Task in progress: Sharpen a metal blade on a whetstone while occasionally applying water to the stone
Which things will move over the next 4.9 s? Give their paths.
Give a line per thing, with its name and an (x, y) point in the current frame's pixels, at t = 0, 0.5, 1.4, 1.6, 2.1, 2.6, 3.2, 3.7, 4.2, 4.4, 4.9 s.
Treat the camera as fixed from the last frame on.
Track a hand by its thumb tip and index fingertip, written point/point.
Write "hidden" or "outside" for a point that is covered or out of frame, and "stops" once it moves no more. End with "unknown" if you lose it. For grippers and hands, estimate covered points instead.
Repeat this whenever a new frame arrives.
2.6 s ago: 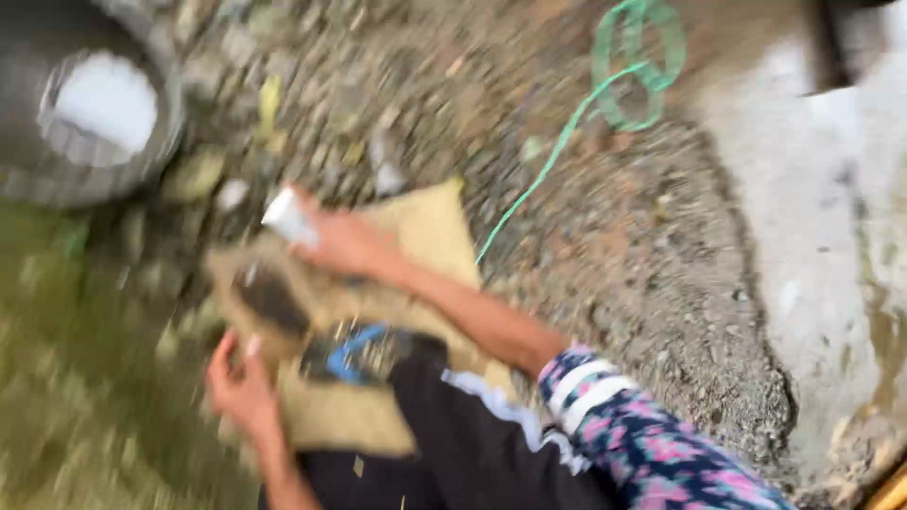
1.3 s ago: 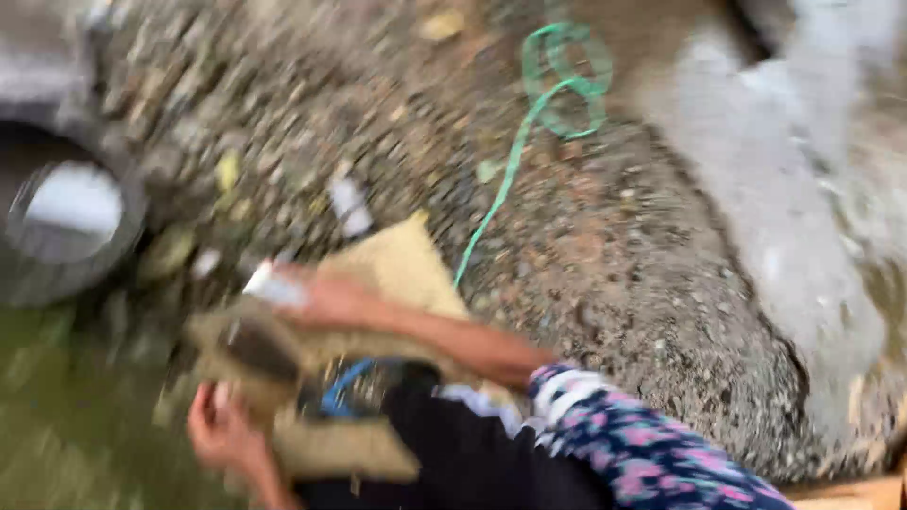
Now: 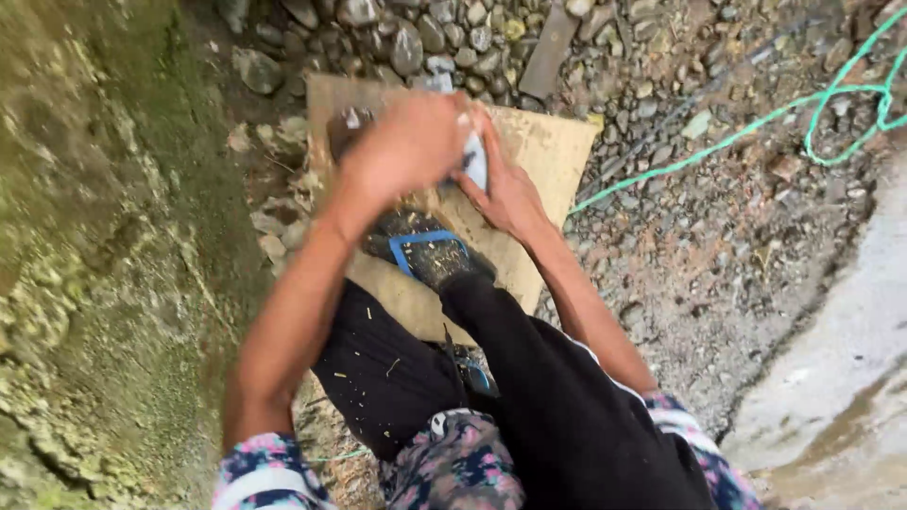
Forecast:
flat metal blade: (472, 156) (430, 96) (455, 186) (443, 165) (451, 194) (437, 137) (444, 188) (435, 50) (452, 174) (431, 117) (461, 97)
left hand: (451, 110)/(444, 104) (357, 197)/(357, 185) (345, 216)/(322, 197) (325, 202)/(302, 182) (310, 188)/(290, 175) (325, 200)/(310, 187) (321, 208)/(306, 194) (327, 211)/(317, 193) stops
right hand: (468, 177)/(485, 109) (426, 131)/(442, 84) (447, 196)/(462, 151) (442, 188)/(457, 137) (441, 199)/(451, 149) (431, 164)/(447, 113) (436, 197)/(445, 152) (425, 90)/(455, 34) (457, 191)/(454, 157) (447, 154)/(442, 119) (465, 115)/(463, 75)

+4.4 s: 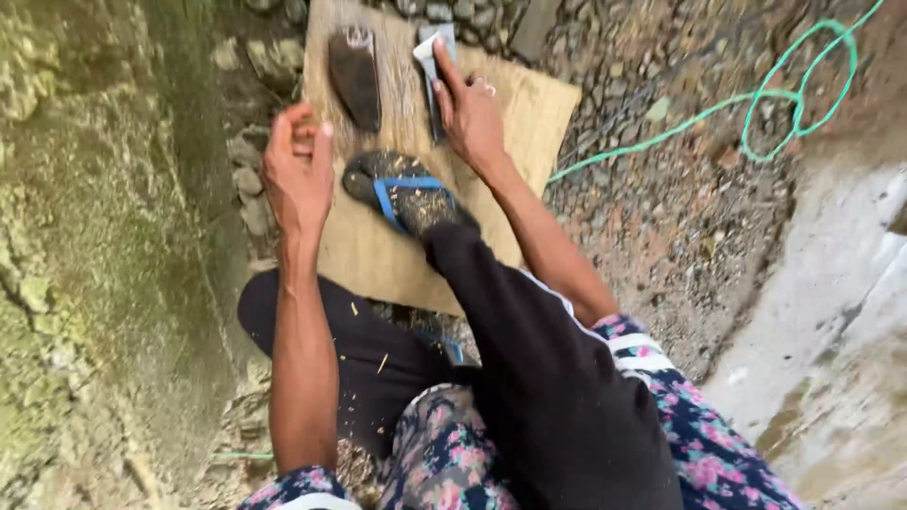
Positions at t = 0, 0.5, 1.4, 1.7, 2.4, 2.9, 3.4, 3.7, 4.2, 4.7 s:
flat metal blade: (429, 62) (461, 41) (438, 29) (447, 76) (445, 57) (435, 81) (449, 124) (445, 131) (465, 53) (445, 17)
right hand: (441, 103)/(440, 66) (464, 60)/(465, 17) (421, 67)/(438, 20) (440, 102)/(457, 58) (433, 85)/(456, 36) (425, 110)/(442, 61) (438, 138)/(450, 88) (438, 139)/(448, 93) (461, 68)/(465, 23) (443, 53)/(458, 9)

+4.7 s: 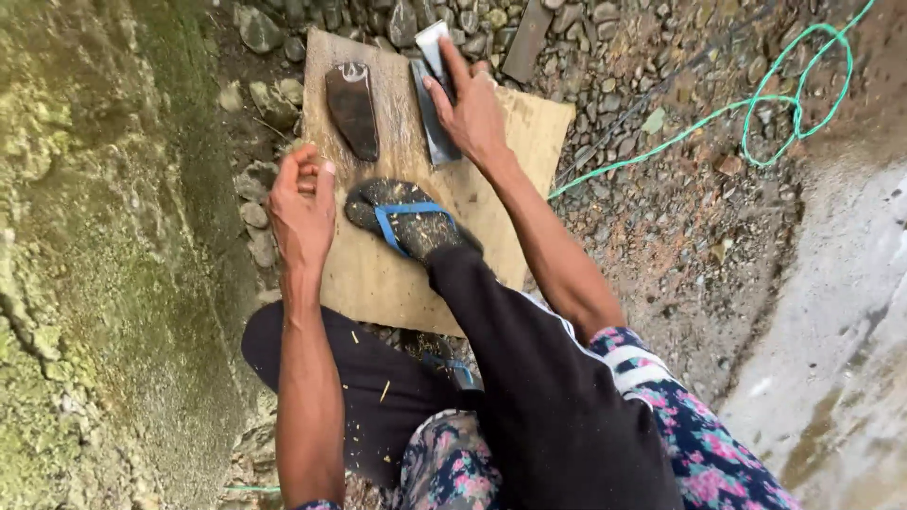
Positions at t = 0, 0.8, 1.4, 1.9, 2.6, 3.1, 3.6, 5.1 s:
flat metal blade: (435, 54) (447, 171) (432, 138) (441, 132) (439, 145) (436, 82) (455, 48) (536, 134)
dark brown tapered whetstone: (353, 109) (353, 109) (353, 109) (353, 109) (353, 109) (353, 109) (353, 109) (390, 106)
left hand: (325, 167)/(315, 151) (325, 165)/(312, 151) (325, 169)/(314, 156) (321, 167)/(312, 155) (319, 164)/(309, 150) (320, 159)/(311, 147) (323, 161)/(310, 147) (404, 111)/(368, 75)
right hand: (435, 86)/(446, 45) (439, 178)/(453, 133) (427, 165)/(437, 120) (434, 149)/(448, 107) (436, 152)/(446, 113) (442, 107)/(446, 67) (450, 71)/(452, 33) (532, 119)/(530, 106)

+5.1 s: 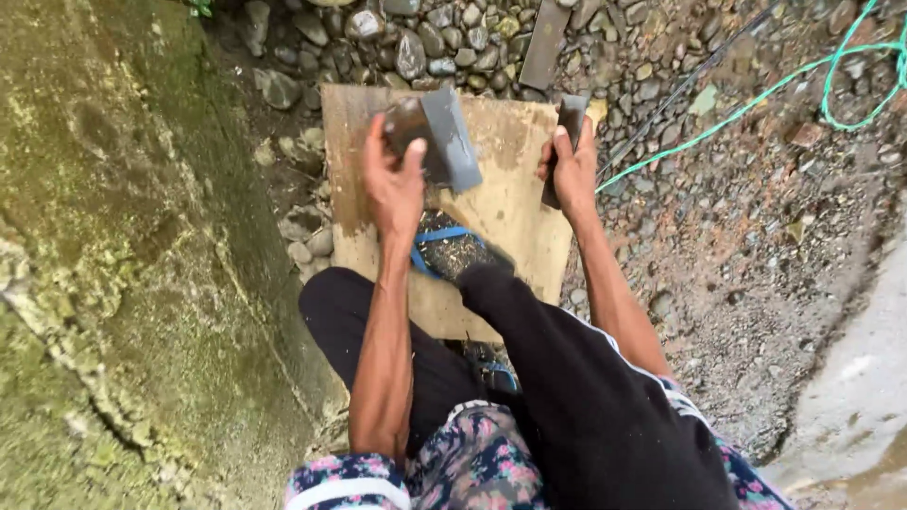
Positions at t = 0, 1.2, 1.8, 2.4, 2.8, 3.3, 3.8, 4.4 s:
flat metal blade: (565, 142) (491, 150) (484, 153) (473, 173) (466, 129) (468, 115) (468, 139) (473, 81)
dark brown tapered whetstone: (411, 137) (459, 119) stops
left hand: (422, 145)/(384, 116) (495, 108)/(501, 107) (477, 187)/(469, 167) (473, 184)/(463, 174) (482, 172)/(473, 164) (490, 170)/(476, 168) (488, 176)/(472, 173) (485, 167)/(472, 170)
right hand: (560, 127)/(557, 112) (487, 134)/(477, 125) (478, 160)/(474, 130) (481, 181)/(482, 136) (466, 149)/(469, 114) (472, 136)/(474, 101) (469, 149)/(472, 114) (462, 112)/(480, 62)

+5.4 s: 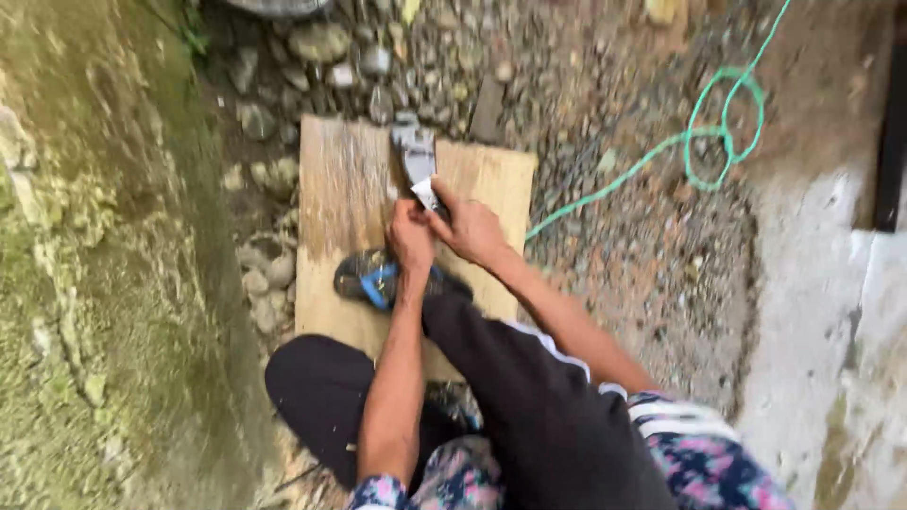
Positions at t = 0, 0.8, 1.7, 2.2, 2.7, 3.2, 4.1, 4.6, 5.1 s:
flat metal blade: (429, 197) (422, 190) (408, 165) (418, 181) (423, 198) (418, 187) (417, 187) (409, 194) (410, 193)
left hand: (426, 202)/(421, 210) (419, 211)/(414, 209) (420, 213)/(415, 212) (422, 215)/(416, 212) (416, 215)/(409, 211) (409, 214)/(403, 206) (415, 220)/(408, 210) (409, 218)/(404, 211) (405, 218)/(402, 215)
right hand: (426, 204)/(428, 171) (420, 203)/(422, 168) (413, 185)/(415, 152) (417, 190)/(418, 154) (420, 212)/(425, 174) (412, 202)/(418, 166) (415, 199)/(421, 163) (402, 210)/(409, 181) (409, 207)/(412, 179)

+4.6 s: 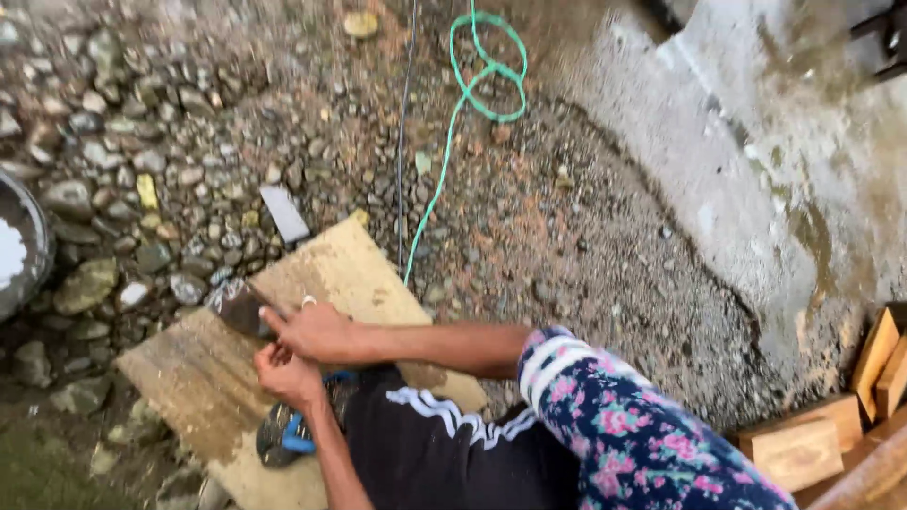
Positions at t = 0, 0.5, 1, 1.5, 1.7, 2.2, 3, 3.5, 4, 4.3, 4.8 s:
flat metal blade: (271, 326) (264, 328) (238, 313) (237, 302) (260, 322) (256, 311) (245, 299) (254, 322) (267, 318) (258, 326) (258, 322)
left hand: (288, 344)/(279, 342) (285, 346)/(280, 346) (287, 347)/(276, 345) (291, 331)/(283, 333) (285, 333)/(280, 335) (307, 324)/(293, 331) (298, 326)/(286, 333) (290, 336)/(275, 341) (286, 331)/(276, 336) (285, 335)/(275, 338) (287, 331)/(269, 331)
right hand: (275, 343)/(262, 316) (272, 340)/(257, 316) (256, 338)/(236, 308) (263, 320)/(242, 295) (268, 327)/(243, 301) (268, 315)/(249, 302) (257, 312)/(238, 292) (259, 323)/(241, 303) (265, 329)/(241, 308) (257, 326)/(234, 306) (260, 323)/(235, 306)

